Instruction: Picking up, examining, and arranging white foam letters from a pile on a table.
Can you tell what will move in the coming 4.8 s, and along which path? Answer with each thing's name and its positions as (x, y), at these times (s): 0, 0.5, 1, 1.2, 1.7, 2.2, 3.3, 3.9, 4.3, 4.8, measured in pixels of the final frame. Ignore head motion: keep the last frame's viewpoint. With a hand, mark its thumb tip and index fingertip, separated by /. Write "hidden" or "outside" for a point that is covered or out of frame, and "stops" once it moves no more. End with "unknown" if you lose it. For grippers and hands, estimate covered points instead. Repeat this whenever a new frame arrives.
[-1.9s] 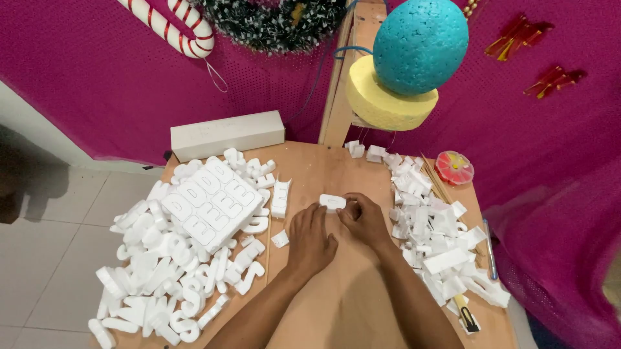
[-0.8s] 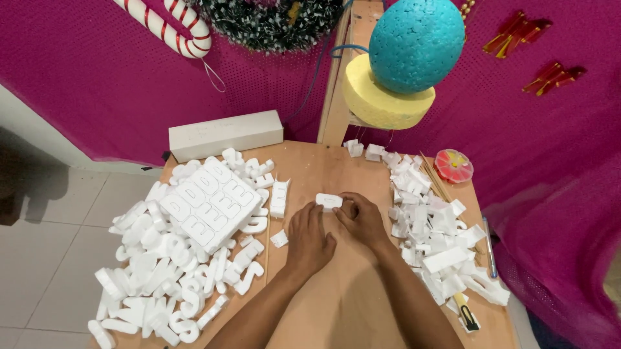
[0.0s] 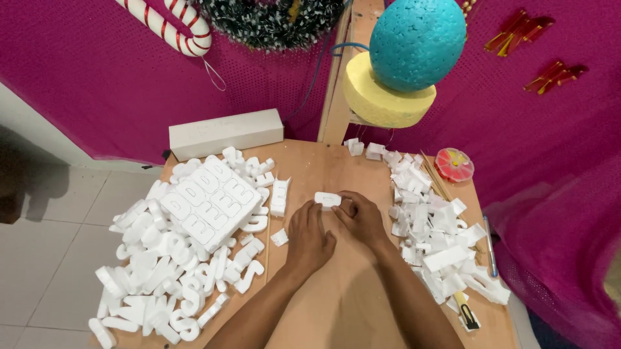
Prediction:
white foam letter D: (327, 200) (326, 200) (327, 200) (327, 201) (327, 201) (326, 200) (326, 218) (355, 234) stops
left hand: (327, 235)/(321, 207) (326, 231)/(317, 203) (323, 217)/(321, 190) (320, 213)/(321, 191) (319, 211)/(321, 191) (318, 210)/(320, 192) (321, 229)/(321, 210) (354, 252)/(345, 235) (353, 249)/(347, 238) (357, 248)/(347, 230)
right hand: (335, 210)/(339, 196) (334, 209)/(338, 195) (335, 210)/(337, 194) (335, 209)/(337, 194) (335, 208)/(337, 194) (333, 208)/(336, 194) (333, 228)/(337, 211) (368, 236)/(365, 218) (355, 239)/(361, 220) (358, 239)/(365, 220)

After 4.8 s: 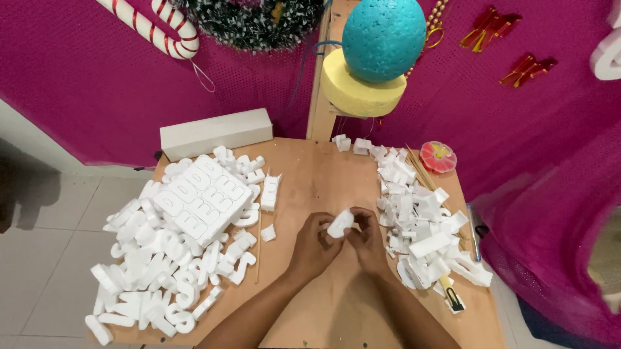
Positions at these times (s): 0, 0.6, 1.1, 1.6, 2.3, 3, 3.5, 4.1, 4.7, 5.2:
white foam letter D: (341, 223) (342, 218) (324, 205) (335, 224) (333, 224) (333, 224) (333, 224) (334, 222) (334, 222) (325, 224)
thin wooden skewer: (260, 235) (260, 235) (260, 235) (260, 235) (258, 232) (257, 231) (266, 249) (306, 210) (309, 210) (311, 230)
white foam offcut: hidden (354, 220) (383, 208) hidden hidden hidden hidden hidden hidden hidden
left hand: (344, 237)/(334, 220) (340, 231)/(334, 214) (320, 217)/(315, 203) (336, 245)/(329, 221) (251, 291)/(254, 270) (247, 278)/(250, 267) (254, 301)/(257, 295) (304, 249)/(301, 243) (300, 239)/(305, 225) (302, 244)/(308, 231)
right hand: (346, 230)/(352, 212) (350, 225)/(357, 207) (390, 213)/(389, 205) (371, 225)/(369, 212) (325, 242)/(334, 210) (326, 241)/(333, 211) (327, 241)/(334, 211) (329, 239)/(338, 211) (329, 241)/(335, 215) (327, 241)/(325, 211)

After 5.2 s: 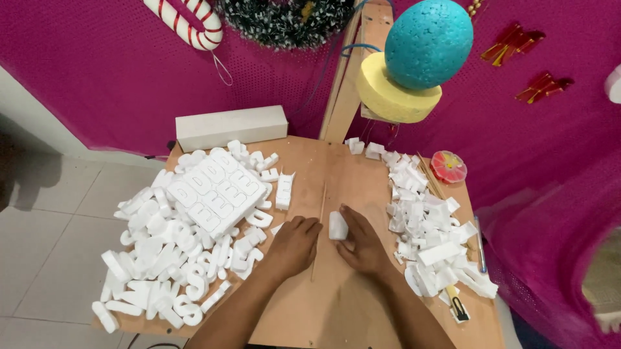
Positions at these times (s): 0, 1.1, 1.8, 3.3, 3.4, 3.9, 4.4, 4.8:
white foam letter D: (338, 225) (332, 213) (332, 211) (332, 205) (332, 205) (332, 203) stops
left hand: (312, 243)/(318, 230) (324, 284)/(324, 237) (321, 285)/(323, 236) (321, 278)/(325, 231) stops
right hand: (338, 241)/(339, 211) (336, 228)/(338, 209) (341, 227)/(335, 209) (338, 221)/(341, 208) (337, 220)/(340, 208) stops

